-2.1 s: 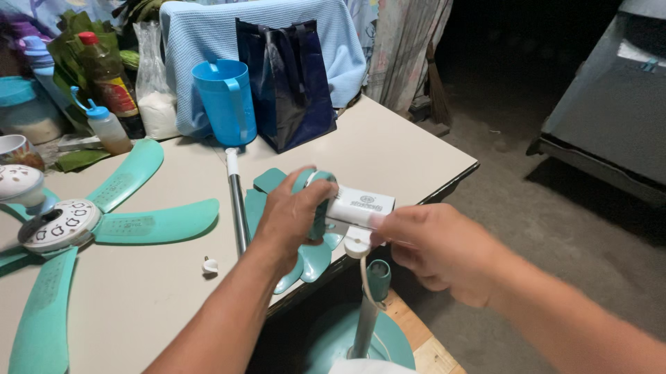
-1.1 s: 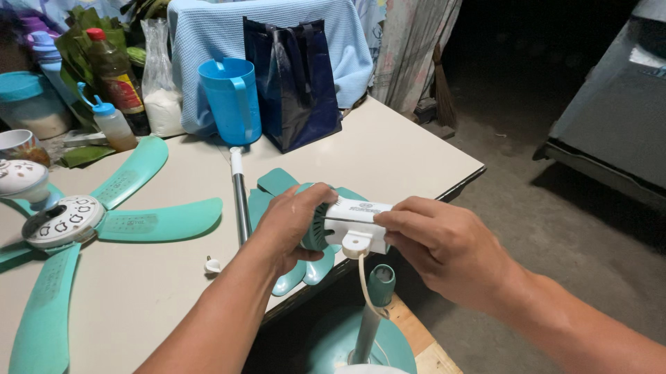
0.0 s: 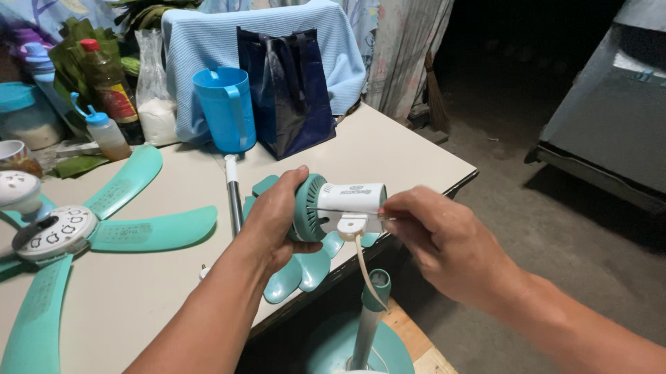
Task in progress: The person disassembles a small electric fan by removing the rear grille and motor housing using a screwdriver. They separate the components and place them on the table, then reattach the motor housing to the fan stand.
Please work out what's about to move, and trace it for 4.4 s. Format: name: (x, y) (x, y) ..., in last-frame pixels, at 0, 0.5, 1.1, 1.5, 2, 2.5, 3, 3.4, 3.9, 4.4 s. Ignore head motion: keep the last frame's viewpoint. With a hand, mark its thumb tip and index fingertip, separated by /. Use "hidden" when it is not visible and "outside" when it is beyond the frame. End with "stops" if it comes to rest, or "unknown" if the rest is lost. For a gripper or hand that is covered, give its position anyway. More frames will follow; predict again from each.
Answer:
white and teal fan motor housing: (335, 208) (332, 221) (334, 222) (331, 214) (330, 215) (320, 211) (308, 214) (303, 214) (308, 215) (344, 200)
red-handled screwdriver: (381, 214) (376, 232) (366, 231) (375, 224) (359, 227) (349, 215) (334, 228) (328, 232) (355, 174) (362, 174)
left hand: (301, 169)/(319, 189) (304, 179)/(319, 202) (310, 178)/(321, 195) (310, 163)/(316, 176) (306, 165)/(312, 174) (290, 166)/(304, 185) (304, 184)/(294, 182) (298, 192)/(282, 179) (297, 189)/(294, 192) (267, 190)/(262, 203)
right hand: (389, 228)/(385, 220) (375, 246)/(382, 238) (371, 231)/(384, 249) (375, 208)/(375, 245) (356, 213)/(371, 256) (342, 204)/(363, 240) (327, 227)/(347, 258) (327, 230)/(346, 260) (358, 175)/(358, 211) (371, 177)/(350, 221)

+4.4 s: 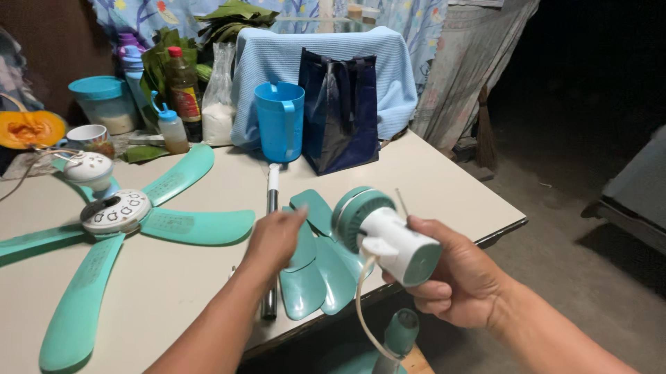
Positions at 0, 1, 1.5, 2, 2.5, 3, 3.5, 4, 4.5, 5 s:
white and teal fan motor housing: (383, 235) (403, 210) (410, 204) (425, 198) (429, 200) (454, 198) (461, 198) (465, 195) (470, 205) (494, 217)
red-handled screwdriver: (406, 212) (429, 195) (436, 192) (449, 182) (452, 183) (480, 185) (491, 187) (497, 192) (506, 205) (532, 220)
metal fan pole with white joint: (272, 229) (271, 187) (266, 153) (272, 130) (221, 125) (233, 187) (236, 203) (241, 203) (251, 219) (319, 227)
left hand: (306, 209)/(298, 221) (256, 178)/(274, 175) (281, 158)/(272, 143) (271, 105)/(262, 97) (167, 76)/(177, 99) (100, 169)/(114, 172) (85, 173)/(100, 188) (73, 174)/(91, 187) (112, 197)/(125, 209) (190, 211)/(198, 221)
right hand: (415, 216)/(387, 257) (436, 199)/(400, 225) (447, 196)/(407, 219) (466, 194)/(420, 215) (468, 197)/(423, 215) (489, 192)/(442, 210) (488, 196)/(450, 210) (488, 199)/(456, 218) (487, 210)/(469, 225) (511, 221)/(495, 238)

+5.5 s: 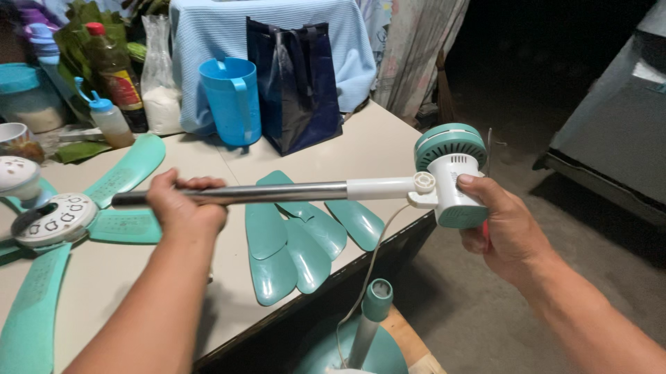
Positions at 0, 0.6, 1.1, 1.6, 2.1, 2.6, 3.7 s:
white and teal fan motor housing: (454, 175) (419, 156) (411, 147) (417, 142) (407, 144) stops
red-handled screwdriver: (488, 173) (454, 158) (449, 148) (455, 142) (446, 144) stops
metal fan pole with white joint: (276, 192) (222, 181) (221, 186) (213, 178) (209, 193) (210, 190) (200, 201)
left hand: (171, 169)/(177, 184) (176, 155)/(187, 173) (182, 161)/(189, 172) (172, 156)/(177, 167) (171, 168)/(178, 185) (170, 163)/(178, 180) (378, 194)/(369, 164)
right hand: (468, 177)/(453, 196) (432, 165)/(418, 174) (423, 156)/(411, 164) (429, 151)/(417, 164) (421, 153)/(408, 164) stops

